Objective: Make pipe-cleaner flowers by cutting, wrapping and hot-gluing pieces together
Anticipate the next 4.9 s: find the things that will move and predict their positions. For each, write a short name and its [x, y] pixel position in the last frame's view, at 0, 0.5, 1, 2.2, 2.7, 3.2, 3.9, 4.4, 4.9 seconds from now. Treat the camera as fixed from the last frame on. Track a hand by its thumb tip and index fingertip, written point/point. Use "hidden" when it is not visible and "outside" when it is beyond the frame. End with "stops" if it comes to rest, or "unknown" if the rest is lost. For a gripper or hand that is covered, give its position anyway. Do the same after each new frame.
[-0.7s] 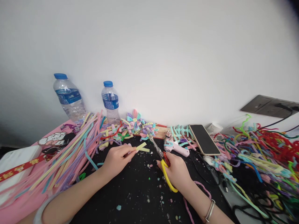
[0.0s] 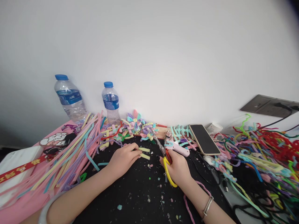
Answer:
scissors with red and yellow handles: [164, 156] [164, 155] [164, 155] [164, 156] [164, 157] [154, 180] [142, 193] [140, 184] [140, 184]
pale yellow pipe-cleaner piece: [145, 156] [143, 154] [143, 154] [142, 158] [140, 159] [140, 151] [139, 147] [140, 152] [144, 158]
left hand: [140, 153]/[141, 154] [138, 152]/[140, 152] [136, 152]/[142, 155] [136, 155]/[141, 155] [138, 153]/[135, 161] [136, 151]/[135, 158] [135, 147]/[135, 152] [139, 154]/[139, 151] [139, 160]/[146, 156]
right hand: [162, 156]/[168, 162] [161, 156]/[167, 162] [161, 157]/[168, 162] [161, 158]/[168, 163] [161, 158]/[168, 163] [153, 182]/[160, 178] [149, 194]/[148, 184] [153, 180]/[149, 175] [155, 170]/[147, 161]

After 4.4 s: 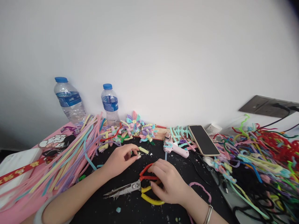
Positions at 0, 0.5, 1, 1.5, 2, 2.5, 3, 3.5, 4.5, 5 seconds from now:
pale yellow pipe-cleaner piece: [139, 154] [143, 159] stops
pale yellow pipe-cleaner piece: hidden hidden hidden hidden hidden hidden hidden [151, 162] [145, 165] [145, 166]
left hand: [138, 155]/[138, 153] [139, 161]/[145, 158] [139, 163]/[145, 157] [138, 157]/[144, 154] [135, 151]/[139, 149] [129, 136]/[131, 127] [131, 130]/[131, 126] [147, 161]/[146, 161] [147, 163]/[142, 173] [146, 166]/[136, 178]
right hand: [152, 182]/[148, 176] [154, 171]/[146, 162] [152, 172]/[145, 165] [152, 172]/[146, 165] [153, 172]/[146, 159] [155, 170]/[149, 154] [155, 169]/[149, 156] [155, 168]/[151, 161] [152, 169]/[149, 172] [152, 169]/[154, 176]

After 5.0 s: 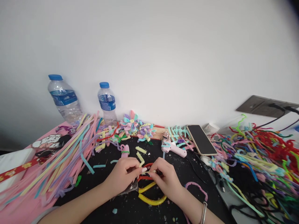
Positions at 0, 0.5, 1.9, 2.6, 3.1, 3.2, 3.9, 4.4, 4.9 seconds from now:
pale yellow pipe-cleaner piece: [142, 166] [144, 176] [146, 177] [147, 178] stops
left hand: [143, 166]/[133, 178] [142, 178]/[133, 187] [146, 177]/[142, 178] [147, 177]/[141, 182] [147, 179]/[139, 184] [147, 180]/[139, 184] [148, 181]/[138, 187] [147, 179]/[140, 183] [147, 178]/[138, 187]
right hand: [149, 169]/[151, 176] [145, 178]/[151, 182] [150, 173]/[155, 184] [151, 172]/[155, 184] [150, 173]/[154, 185] stops

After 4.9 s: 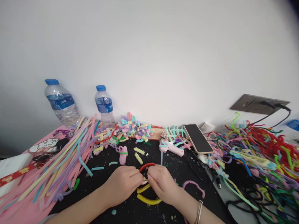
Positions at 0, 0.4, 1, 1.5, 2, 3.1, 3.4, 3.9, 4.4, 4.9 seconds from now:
pale yellow pipe-cleaner piece: [145, 180] [144, 177] [143, 173] [141, 161] [141, 159] [130, 145] [143, 160] [147, 156] stops
left hand: [144, 178]/[136, 187] [142, 174]/[143, 179] [140, 170]/[139, 177] [135, 163]/[135, 169] [134, 163]/[134, 168] [123, 146]/[126, 147] [134, 160]/[137, 163] [134, 158]/[139, 154] [134, 157]/[138, 154] [133, 154]/[134, 155]
right hand: [148, 174]/[153, 183] [149, 171]/[154, 180] [150, 169]/[150, 177] [196, 140]/[193, 137] [241, 156]/[234, 151] [165, 156]/[160, 153] [148, 167]/[146, 161] [154, 160]/[151, 162] stops

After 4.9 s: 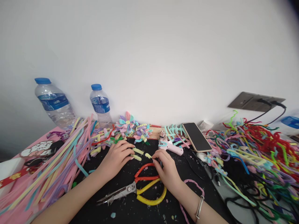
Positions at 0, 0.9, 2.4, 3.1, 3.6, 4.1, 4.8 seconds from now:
pale yellow pipe-cleaner piece: [148, 156] [149, 154] [141, 163] [138, 162] stops
left hand: [131, 155]/[133, 155] [134, 156]/[135, 158] [138, 161]/[140, 162] [135, 157]/[134, 162] [135, 155]/[134, 161] [131, 151]/[133, 153] [131, 153]/[133, 155]
right hand: [155, 159]/[153, 161] [156, 158]/[153, 158] [151, 163]/[145, 164] [145, 156]/[142, 159] [144, 153]/[143, 162] [145, 152]/[144, 158] [147, 152]/[146, 154]

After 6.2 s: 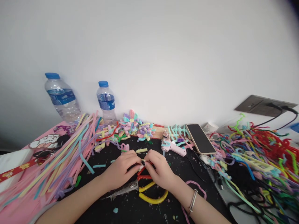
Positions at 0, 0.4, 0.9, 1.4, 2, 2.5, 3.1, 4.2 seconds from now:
pale yellow pipe-cleaner piece: [142, 164] [141, 166] [142, 168] [143, 171] [142, 177] [143, 166] [143, 164] [141, 163]
left hand: [139, 163]/[139, 169] [140, 163]/[138, 172] [141, 164]/[136, 173] [141, 170]/[134, 177] [141, 175]/[132, 181] [140, 166]/[139, 172] [140, 163]/[137, 170] [138, 162]/[135, 169]
right hand: [146, 161]/[147, 168] [148, 162]/[149, 169] [149, 162]/[150, 169] [149, 163]/[150, 170] [146, 166]/[147, 173] [150, 161]/[152, 169] [149, 160]/[153, 168] [147, 160]/[149, 167]

